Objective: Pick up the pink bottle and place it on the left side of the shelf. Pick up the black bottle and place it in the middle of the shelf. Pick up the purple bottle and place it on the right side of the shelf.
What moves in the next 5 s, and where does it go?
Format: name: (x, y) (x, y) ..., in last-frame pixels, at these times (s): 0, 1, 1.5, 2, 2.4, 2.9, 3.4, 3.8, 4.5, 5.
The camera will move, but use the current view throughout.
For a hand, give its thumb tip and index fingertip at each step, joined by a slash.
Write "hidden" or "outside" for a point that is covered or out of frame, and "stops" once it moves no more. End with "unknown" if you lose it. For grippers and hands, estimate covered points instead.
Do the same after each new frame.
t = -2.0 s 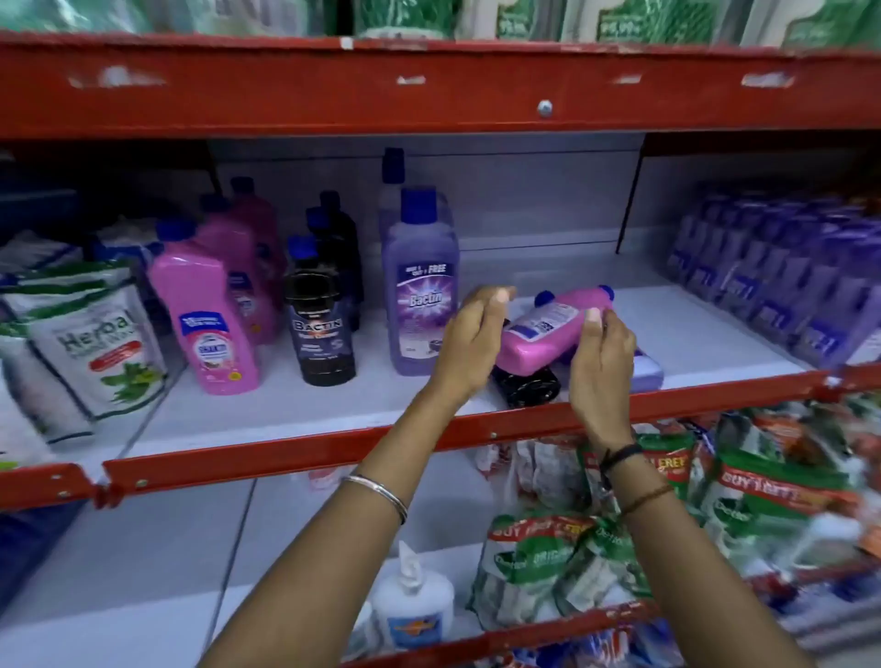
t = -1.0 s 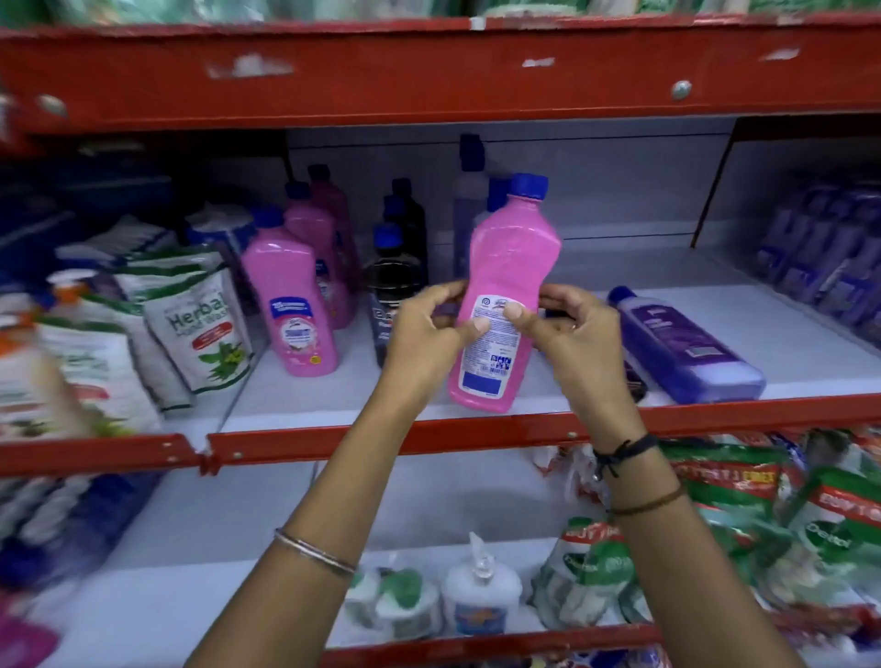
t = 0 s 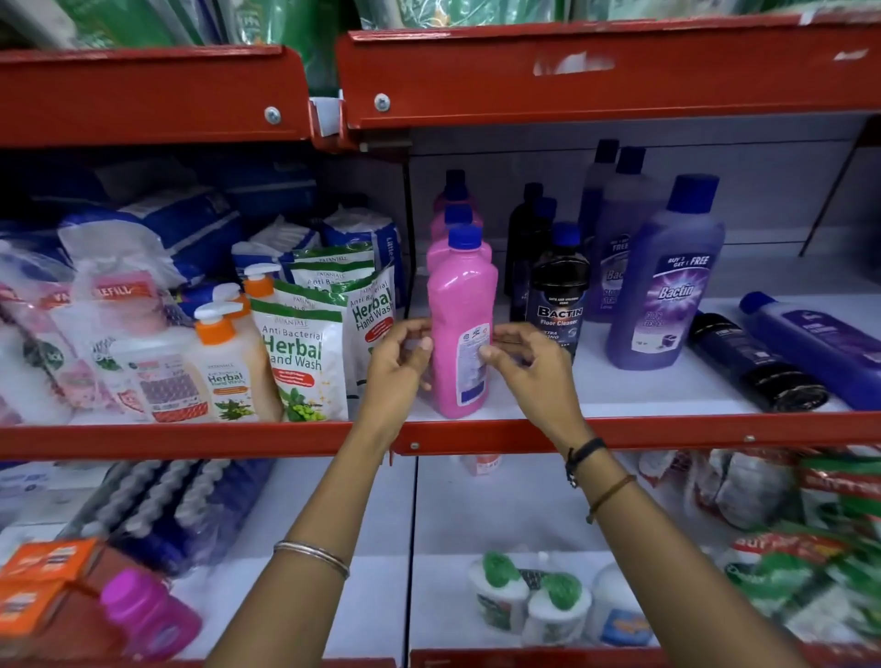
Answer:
black bottle with blue cap: (754, 362) (754, 362) (754, 362) (748, 356) (761, 293) (582, 332) (569, 323) (562, 322) (580, 328) (580, 328)
purple bottle with blue cap: (823, 348) (823, 348) (823, 348) (823, 348) (823, 348) (823, 348) (823, 348) (823, 348) (805, 357) (810, 334)
left hand: (429, 339)/(436, 321) (440, 336)/(423, 319) (714, 361)/(696, 359) (781, 365)/(749, 355) (755, 335)/(729, 290) (571, 374)/(559, 332) (573, 373)/(553, 329) (555, 379)/(534, 338) (838, 358)/(807, 349) (866, 331)/(822, 314)
right hand: (480, 348)/(488, 333) (511, 350)/(509, 327) (758, 341)/(746, 328) (758, 340)/(760, 355) (783, 318)/(789, 286) (589, 362)/(609, 322) (584, 354)/(579, 339) (587, 346)/(577, 326) (851, 329)/(846, 319) (878, 322)/(866, 322)

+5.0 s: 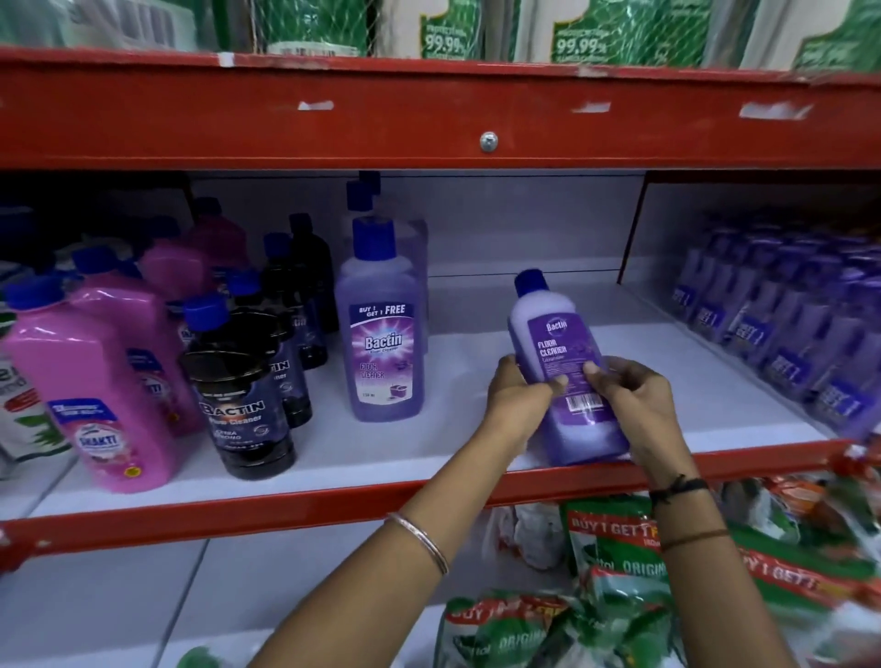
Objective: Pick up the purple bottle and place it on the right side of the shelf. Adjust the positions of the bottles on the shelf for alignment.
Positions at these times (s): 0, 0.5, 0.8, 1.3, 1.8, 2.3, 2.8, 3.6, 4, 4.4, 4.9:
pink bottle with blue cap: (85, 390) (85, 390) (85, 390) (85, 390) (85, 390) (85, 390) (85, 390) (85, 390) (85, 390) (86, 395) (62, 422)
black bottle with blue cap: (235, 391) (235, 391) (235, 391) (235, 391) (235, 391) (235, 391) (235, 391) (225, 410) (246, 408) stops
purple bottle with blue cap: (566, 372) (431, 342) (389, 362) (400, 362) (387, 359) (383, 366) (393, 373) stops
left hand: (568, 379)/(538, 360) (413, 395)/(374, 331) (368, 414)/(327, 356) (369, 418)/(344, 375) (317, 392)/(324, 372) (320, 442)/(320, 381) (161, 486)/(189, 401) (80, 470)/(141, 386) outside outside/(19, 379) outside
right hand: (584, 368)/(587, 365) (438, 389)/(457, 348) (399, 402)/(418, 371) (369, 412)/(395, 379) (404, 386)/(402, 367) (430, 409)/(409, 376) (350, 511)/(357, 444) (215, 454)/(224, 401) (95, 527)/(146, 457) (65, 426)/(93, 396) (37, 479)/(62, 439)

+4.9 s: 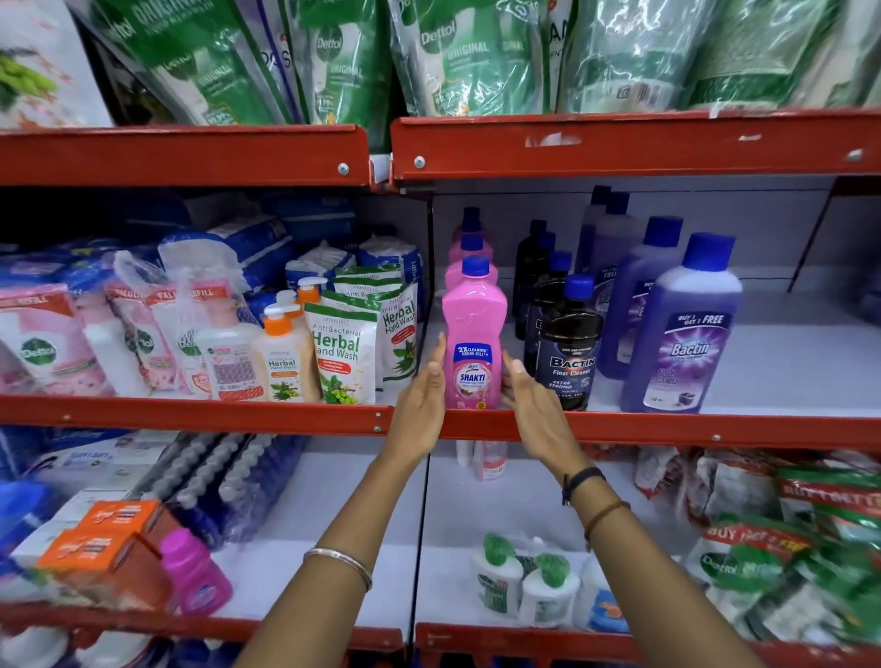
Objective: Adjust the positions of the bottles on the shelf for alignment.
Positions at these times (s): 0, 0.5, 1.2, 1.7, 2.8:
left hand: (441, 359)/(446, 330) (437, 360)/(439, 326) (538, 369)/(530, 348) (547, 364)/(532, 343) (686, 354)/(650, 333)
right hand: (511, 359)/(488, 345) (493, 368)/(480, 369) (604, 354)/(580, 379) (601, 354)/(570, 365) (751, 364)/(706, 354)

